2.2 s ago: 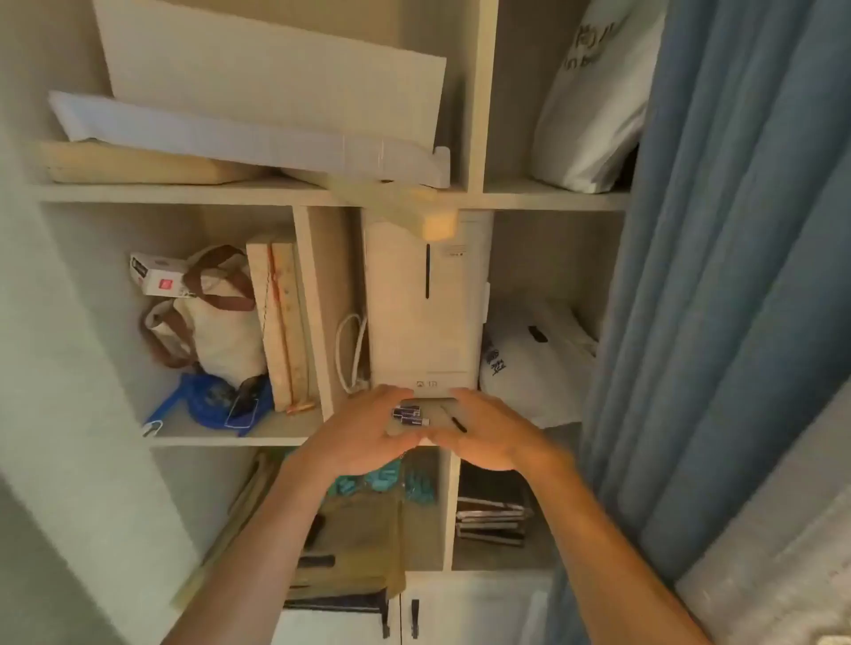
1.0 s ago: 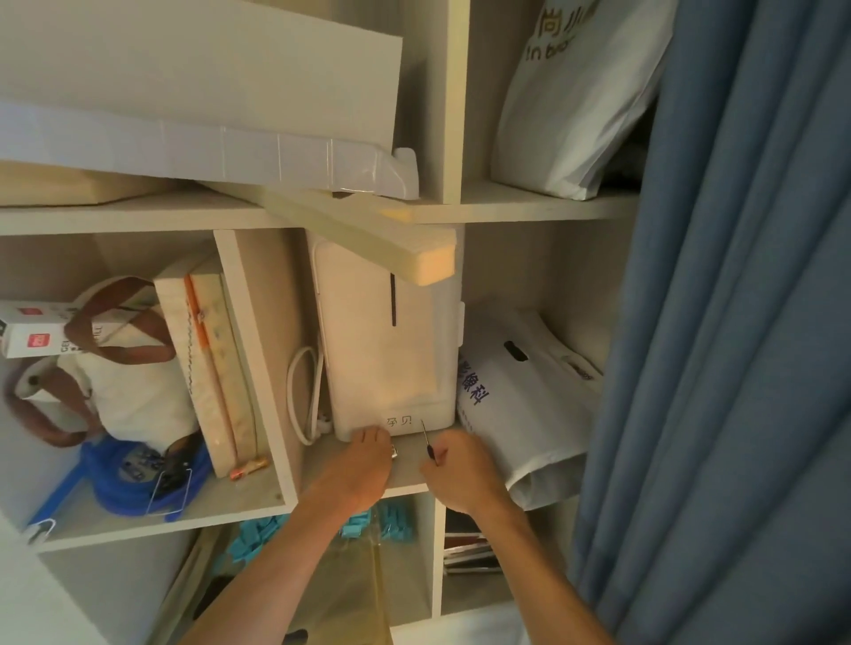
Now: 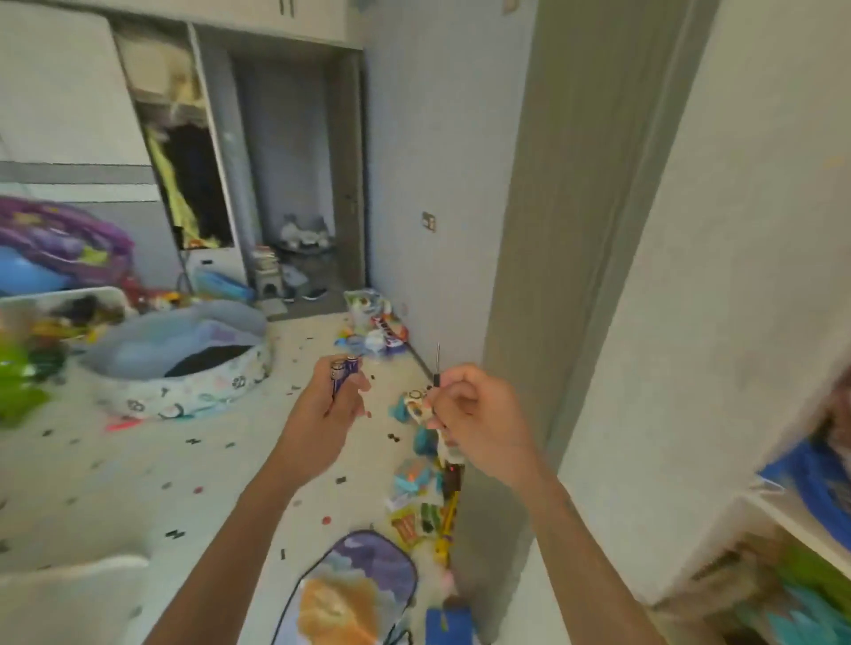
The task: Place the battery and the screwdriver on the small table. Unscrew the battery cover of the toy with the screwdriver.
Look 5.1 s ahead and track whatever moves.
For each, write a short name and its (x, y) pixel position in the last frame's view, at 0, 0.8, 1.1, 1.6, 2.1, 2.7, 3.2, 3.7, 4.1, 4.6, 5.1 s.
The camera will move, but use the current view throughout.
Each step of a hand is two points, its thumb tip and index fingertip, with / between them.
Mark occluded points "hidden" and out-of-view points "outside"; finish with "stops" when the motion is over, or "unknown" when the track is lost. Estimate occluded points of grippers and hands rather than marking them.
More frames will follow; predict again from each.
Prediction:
small black-handled screwdriver: (437, 374) (179, 268) (122, 244) (3, 228) outside outside outside outside outside outside outside
dark blue AA battery: (351, 364) (134, 278) (80, 254) outside outside outside outside outside outside outside outside
dark blue AA battery: (338, 364) (125, 280) (71, 256) outside outside outside outside outside outside stops
dark blue AA battery: (338, 374) (126, 284) (73, 259) outside outside outside outside outside outside outside outside
left hand: (356, 369)/(360, 378) (134, 280)/(143, 282) (82, 256)/(89, 257) outside outside outside outside outside outside outside outside
right hand: (437, 391)/(440, 392) (181, 281)/(182, 282) (128, 257)/(129, 257) (10, 237)/(11, 237) outside outside outside outside outside outside outside

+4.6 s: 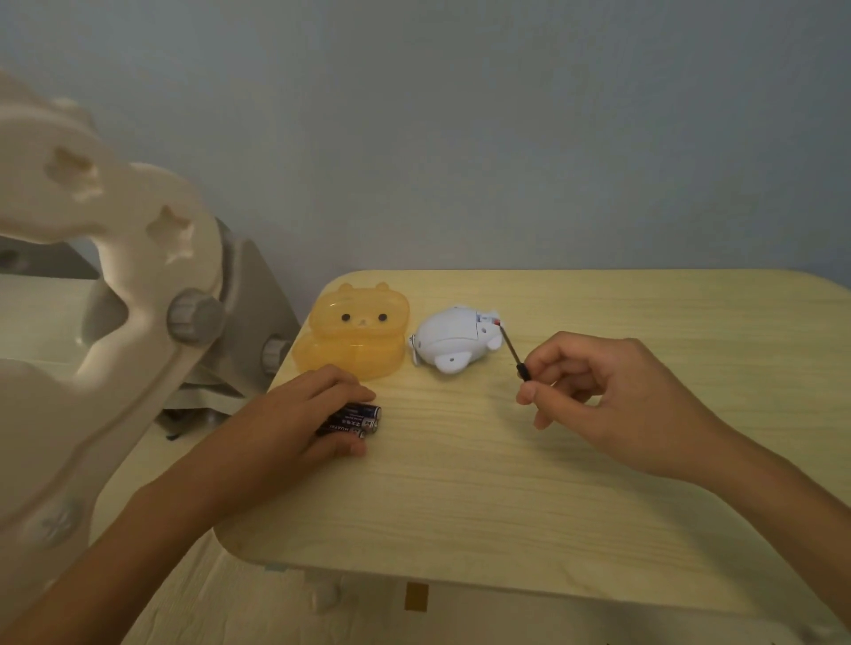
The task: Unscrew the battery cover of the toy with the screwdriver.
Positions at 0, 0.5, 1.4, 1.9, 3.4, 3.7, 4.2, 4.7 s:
small black-handled screwdriver: (517, 359) (545, 321) (645, 409) (620, 411) (623, 423) (637, 410) (641, 433) hidden
white airplane toy: (455, 339) (455, 338) (526, 425) (521, 424) (522, 425) (519, 424) (526, 428) (571, 459)
white battery cover: (451, 328) (451, 328) (451, 328) (451, 328) (451, 328) (451, 328) (451, 328) (555, 444)
left hand: (367, 438)/(377, 399) (448, 374)/(462, 288) (519, 475)/(527, 376) (515, 474)/(526, 378) (515, 470)/(526, 376) (514, 467)/(524, 380) (515, 469)/(527, 387) (593, 473)/(619, 434)
right hand: (528, 390)/(533, 387) (575, 323)/(552, 323) (692, 406)/(674, 393) (662, 415)/(639, 393) (644, 416)/(669, 460) (663, 405)/(652, 419) (597, 485)/(580, 379) (576, 507)/(558, 431)

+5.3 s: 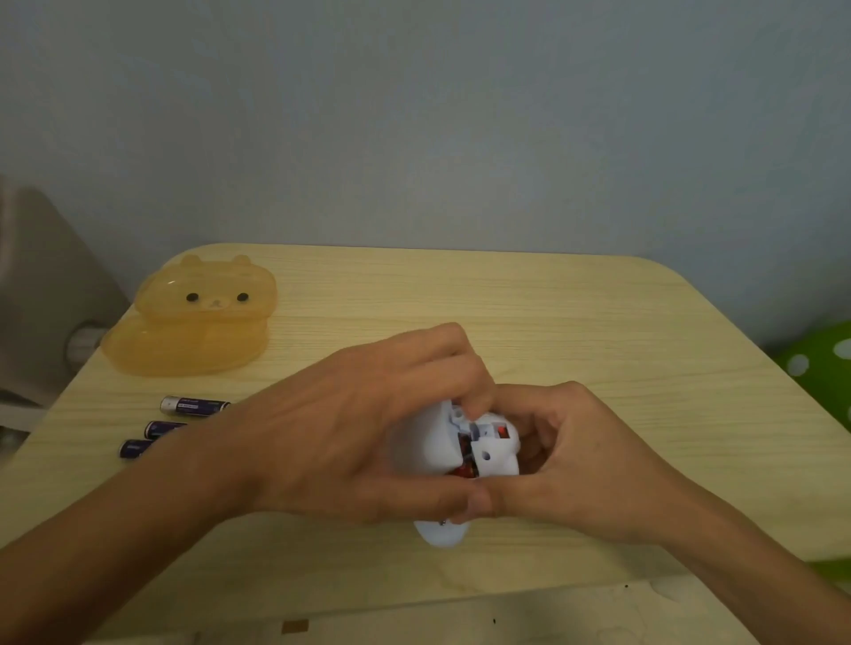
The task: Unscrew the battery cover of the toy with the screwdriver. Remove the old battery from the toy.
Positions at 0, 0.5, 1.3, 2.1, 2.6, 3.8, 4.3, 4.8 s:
white airplane toy: (449, 455) (458, 456) (456, 463) (440, 465) (434, 458) stops
white battery cover: (428, 438) (387, 364) (371, 359) stops
orange AA battery: hidden (450, 428) (442, 438) (443, 430) (435, 363) (225, 336) stops
orange AA battery: hidden (441, 459) (441, 459) (441, 459) (441, 459) (421, 461) (419, 459) (424, 427)
left hand: (484, 488)/(472, 422) (404, 376)/(432, 339) (473, 455)/(472, 433) (442, 428)/(449, 408) (437, 373)/(444, 360) (457, 520)/(450, 454) (451, 476)/(445, 451) (431, 443)/(434, 414)
right hand: (445, 499)/(445, 434) (481, 522)/(450, 395) (471, 511)/(434, 404) (459, 519)/(423, 405) (457, 522)/(424, 397) (454, 513)/(425, 404) (442, 509)/(425, 427) (451, 519)/(423, 401)

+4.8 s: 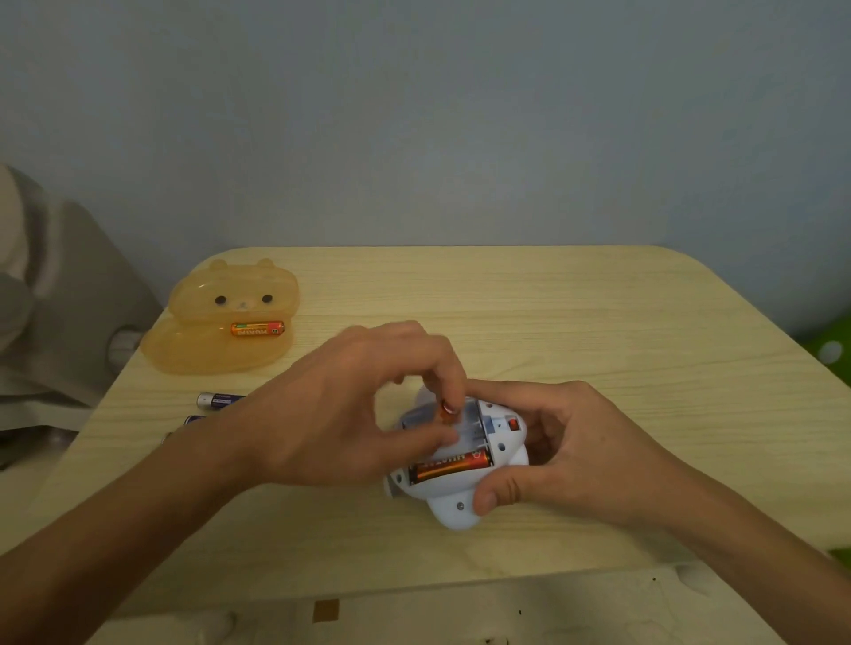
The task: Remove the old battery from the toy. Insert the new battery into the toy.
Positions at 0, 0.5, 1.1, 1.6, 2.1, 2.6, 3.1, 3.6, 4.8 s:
dark blue AA battery: (223, 400) (223, 400) (223, 400) (223, 400) (223, 400) (223, 400) (223, 400) (243, 401) (452, 419)
orange AA battery: (447, 414) (257, 297) (258, 315) (258, 329) stops
orange AA battery: (451, 465) (451, 465) (451, 465) (452, 465) (466, 450) (250, 291) (245, 348) (253, 357) (253, 357)
left hand: (453, 431)/(455, 402) (263, 312)/(284, 287) (316, 342)/(324, 325) (490, 507)/(477, 472) (461, 457)/(461, 445) (270, 297)/(277, 267) (265, 348)/(276, 334) (256, 408)/(266, 402) (467, 426)/(460, 412)
right hand: (475, 505)/(444, 392) (477, 513)/(447, 388) (475, 509)/(443, 383) (478, 492)/(446, 391) (476, 503)/(447, 390) (473, 525)/(442, 381) (479, 530)/(441, 385) (481, 513)/(448, 390) (477, 499)/(440, 390)

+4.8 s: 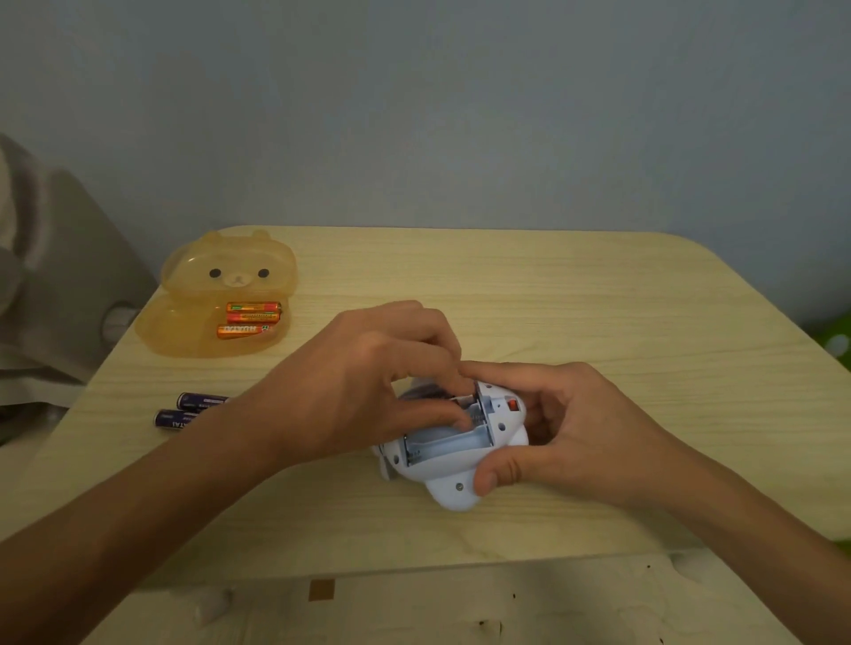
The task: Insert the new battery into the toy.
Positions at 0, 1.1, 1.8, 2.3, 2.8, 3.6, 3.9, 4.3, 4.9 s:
dark blue AA battery: (203, 402) (247, 393) (438, 417) (454, 421) (446, 425) stops
dark blue AA battery: (178, 419) (178, 419) (178, 419) (178, 419) (197, 427) (381, 367) (470, 420) (453, 450) (458, 447)
left hand: (467, 409)/(460, 395) (267, 398)/(267, 397) (428, 430)/(431, 414) (455, 437)/(452, 436) (194, 445)/(236, 395) (382, 371)/(395, 340) (470, 420)/(480, 393) (480, 436)/(483, 437) (448, 437)/(460, 454)

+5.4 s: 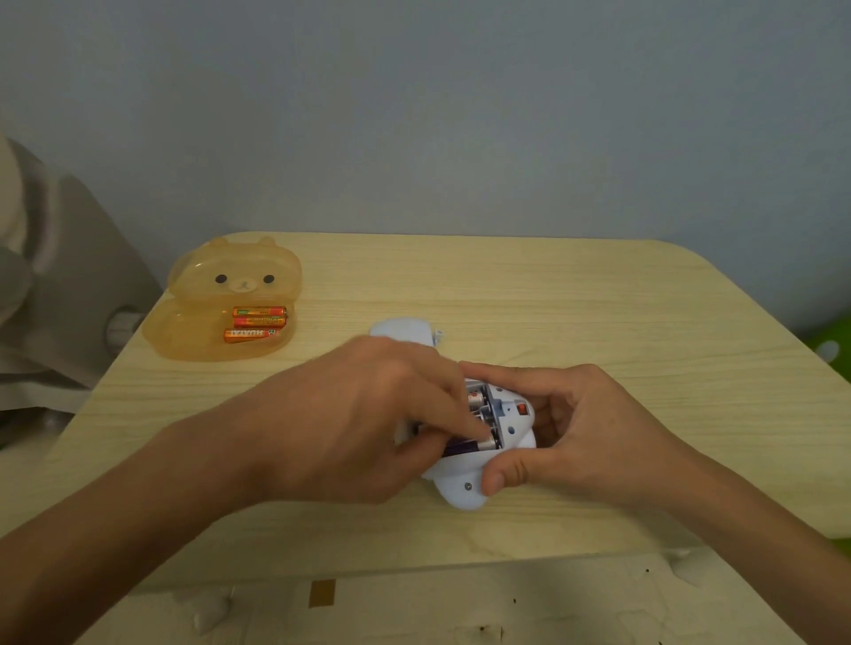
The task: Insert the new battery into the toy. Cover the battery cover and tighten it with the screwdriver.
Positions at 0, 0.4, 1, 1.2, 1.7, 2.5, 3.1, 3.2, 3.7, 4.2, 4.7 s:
small black-handled screwdriver: hidden hidden hidden hidden hidden hidden (534, 388) (534, 388) (538, 340) (537, 385) (514, 383)
white airplane toy: (460, 432) (458, 429) (457, 428) (460, 426) (461, 425) (455, 425) (447, 419) (439, 415) (427, 401) (426, 403) (421, 399)
white battery cover: (403, 332) (404, 339) (449, 348) (480, 391) (457, 404) (451, 408) (434, 399) stops
left hand: (444, 419)/(492, 429) (415, 351)/(424, 313) (449, 389)/(465, 300) (480, 436)/(496, 348) (463, 450)/(482, 367) (455, 453)/(468, 378) (437, 472)/(455, 371) (429, 465)/(446, 366) (426, 452)/(434, 353) stops
right hand: (485, 492)/(456, 372) (489, 494)/(459, 372) (479, 486)/(452, 379) (475, 474)/(469, 414) (466, 476)/(444, 374) (501, 393)/(463, 369) (539, 357)/(531, 324) (531, 403)/(524, 357) (570, 346)/(558, 345) (558, 387)/(545, 382) (601, 393)/(519, 353)

